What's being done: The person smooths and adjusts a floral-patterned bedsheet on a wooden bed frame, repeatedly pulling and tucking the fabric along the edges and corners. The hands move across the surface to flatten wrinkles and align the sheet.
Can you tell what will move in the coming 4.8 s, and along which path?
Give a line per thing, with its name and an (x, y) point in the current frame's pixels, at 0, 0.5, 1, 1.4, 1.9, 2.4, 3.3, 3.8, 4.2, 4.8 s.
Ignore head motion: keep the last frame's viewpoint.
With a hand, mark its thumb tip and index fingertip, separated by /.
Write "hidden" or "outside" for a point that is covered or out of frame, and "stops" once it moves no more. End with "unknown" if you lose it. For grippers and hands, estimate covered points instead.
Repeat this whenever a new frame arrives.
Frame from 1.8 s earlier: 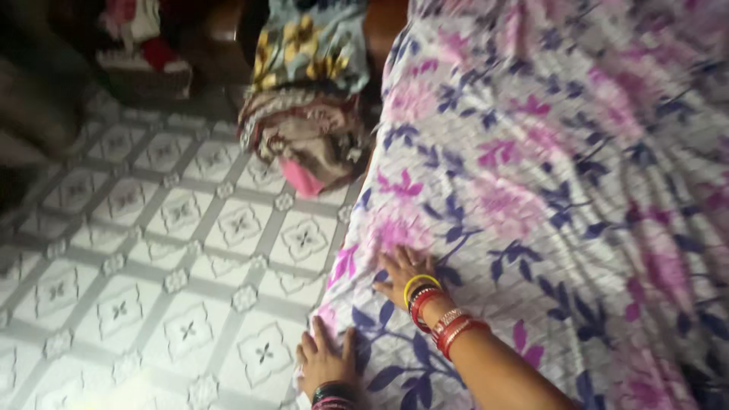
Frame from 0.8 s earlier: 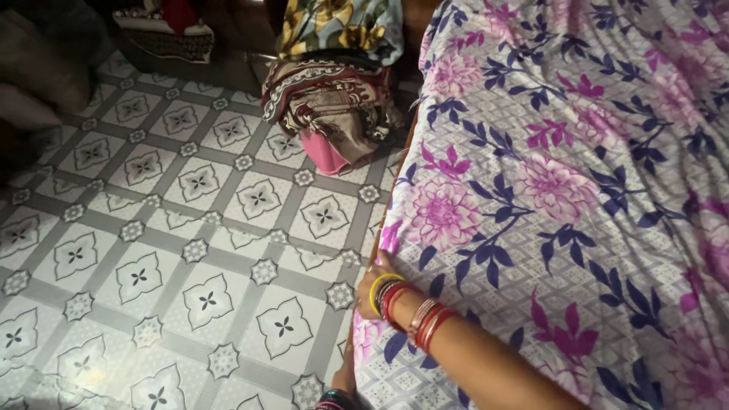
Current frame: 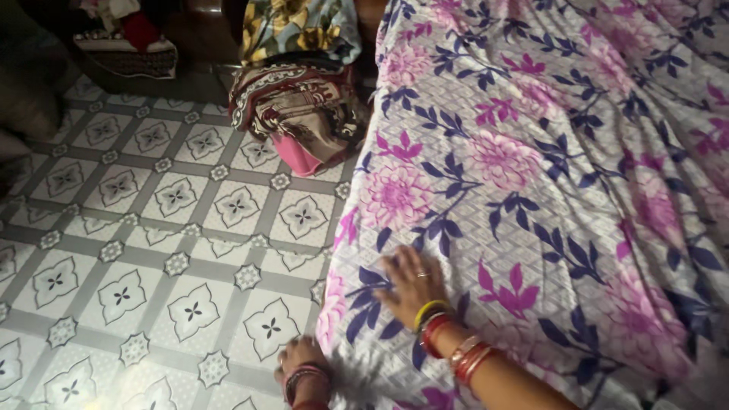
floral bedsheet: (547, 188) (570, 214) (530, 234) (564, 258) (558, 273) (533, 254) (521, 255) (520, 263) (524, 259) (533, 239)
left hand: (315, 349)/(312, 347) (324, 370)/(337, 367) (314, 354)/(331, 343) (312, 345)/(331, 328) (316, 322)/(315, 315) (326, 313)/(320, 300) (327, 332)/(322, 325) (325, 379)/(322, 348) (327, 339)/(329, 330) (334, 328)/(334, 319)
right hand: (377, 291)/(385, 256) (389, 339)/(398, 313) (339, 375)/(332, 360) (329, 360)/(325, 345) (333, 351)/(325, 329) (330, 333)/(331, 311) stops

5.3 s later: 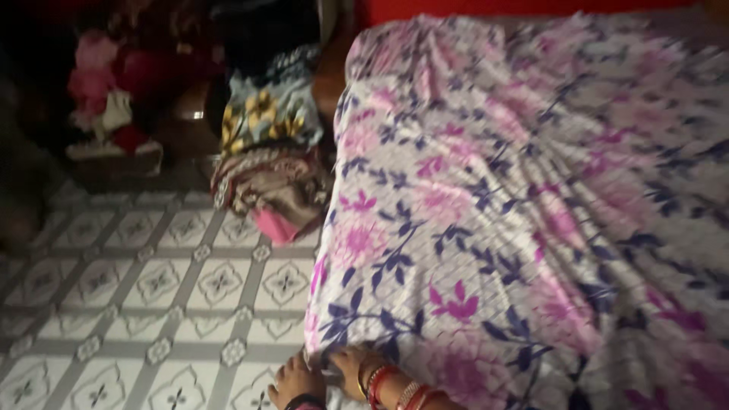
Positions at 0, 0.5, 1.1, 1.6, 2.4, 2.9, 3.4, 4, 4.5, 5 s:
floral bedsheet: (530, 199) (693, 220) (594, 202) (583, 211) (643, 212) (643, 197) (662, 201) (661, 183) (610, 163) (601, 145)
left hand: (316, 358)/(300, 349) (403, 313)/(407, 280) (461, 333)/(456, 307) (605, 406)/(602, 378) outside (724, 357)/(716, 354) outside (716, 271)/(697, 267) (718, 234)/(698, 242) (687, 188)/(665, 194)
right hand: (339, 383)/(334, 363) (492, 318)/(480, 290) (539, 321)/(530, 294) (637, 381)/(639, 380) outside outside outside outside (658, 185)/(662, 189) (654, 156)/(654, 154)

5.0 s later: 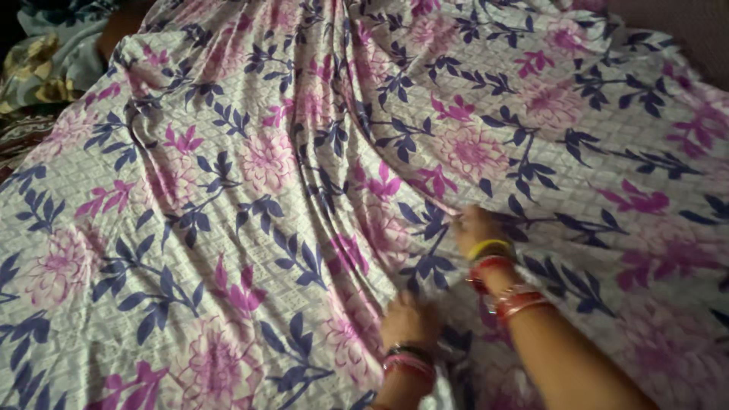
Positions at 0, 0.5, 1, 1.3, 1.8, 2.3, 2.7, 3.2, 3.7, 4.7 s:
floral bedsheet: (370, 199) (427, 189) (473, 198) (478, 203) (495, 230) (390, 256) (376, 280) (393, 302) (393, 291) (498, 263)
left hand: (433, 304)/(413, 301) (392, 232)/(374, 226) (403, 217)/(383, 191) (410, 224)/(380, 198) (401, 277)/(372, 252) (363, 318)/(341, 299) (419, 323)/(401, 305) (445, 404)/(423, 362) outside/(430, 369) (619, 382)/(592, 365)
right hand: (454, 224)/(467, 218) (429, 183)/(439, 166) (419, 189)/(433, 167) (390, 212)/(384, 195) (406, 227)/(411, 197) (372, 308)/(368, 293) (424, 280)/(436, 248) (441, 350)/(450, 311) (452, 346)/(462, 309) (630, 283)/(647, 273)

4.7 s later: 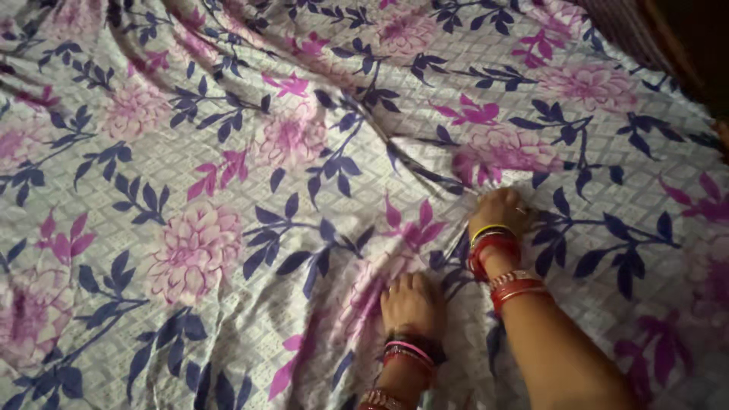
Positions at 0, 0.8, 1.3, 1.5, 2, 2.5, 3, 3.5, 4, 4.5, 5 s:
floral bedsheet: (336, 194) (367, 134) (420, 107) (426, 117) (442, 115) (428, 127) (448, 133) (454, 127) (442, 157) (433, 169) (432, 167)
left hand: (438, 289)/(420, 278) (469, 199)/(451, 185) (542, 179)/(527, 144) (548, 175)/(522, 145) (568, 162)/(540, 130) (557, 175)/(558, 155) (577, 163)/(571, 152) (538, 221)/(519, 184) (596, 319)/(551, 272) (497, 281)/(463, 239) (552, 319)/(525, 273)
right hand: (469, 200)/(485, 188) (450, 137)/(469, 121) (560, 73)/(566, 72) (581, 76)/(596, 67) (583, 86)/(621, 57) (635, 96)/(647, 93) (596, 124)/(605, 115) (620, 161)/(640, 144) (554, 241)/(576, 207) (500, 258)/(506, 220) (594, 255)/(620, 231)

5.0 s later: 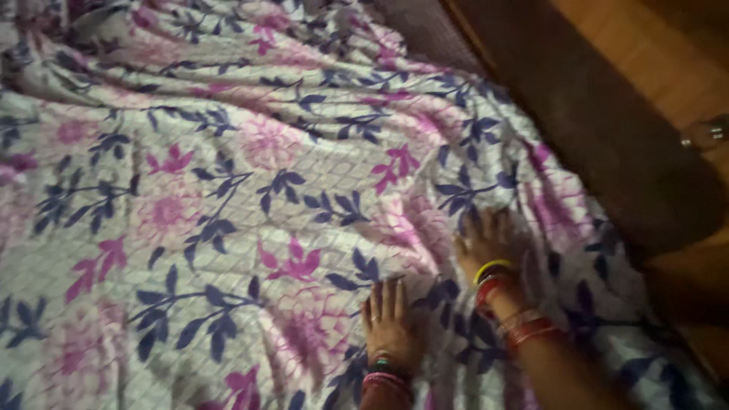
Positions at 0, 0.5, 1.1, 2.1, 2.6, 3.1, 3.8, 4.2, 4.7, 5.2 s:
floral bedsheet: (302, 205) (322, 209) (267, 217) (155, 383) (175, 383) (146, 403) (115, 400) outside outside outside
left hand: (427, 311)/(400, 277) (466, 318)/(432, 277) (380, 334)/(355, 296) outside outside outside outside outside outside outside
right hand: (457, 242)/(472, 216) (516, 243)/(534, 222) (423, 308)/(435, 277) outside outside outside outside outside outside outside

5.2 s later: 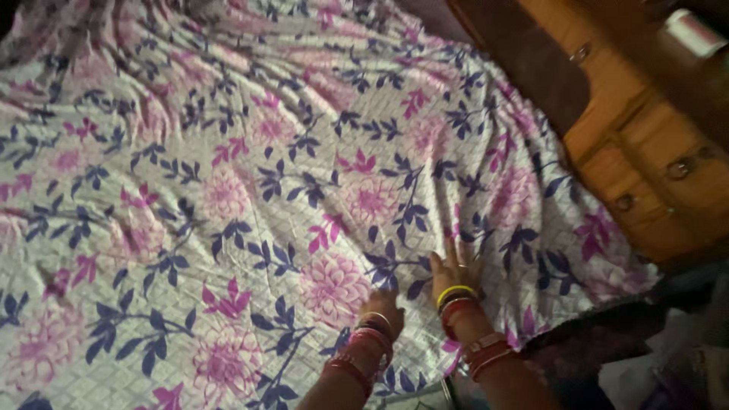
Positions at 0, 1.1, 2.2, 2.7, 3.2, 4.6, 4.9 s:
floral bedsheet: (279, 188) (350, 121) (360, 204) (354, 198) (340, 197) (270, 141) (270, 141)
left hand: (403, 312)/(394, 291) (353, 132)/(315, 94) (531, 272)/(519, 267) (545, 249)/(534, 242) (572, 278)/(556, 274) (265, 155)/(230, 128) (229, 153)/(199, 119)
right hand: (438, 279)/(433, 252) (385, 141)/(383, 92) (550, 231)/(547, 215) (584, 227)/(583, 216) (584, 240)/(584, 239) (352, 116)/(331, 93) (288, 135)/(278, 110)

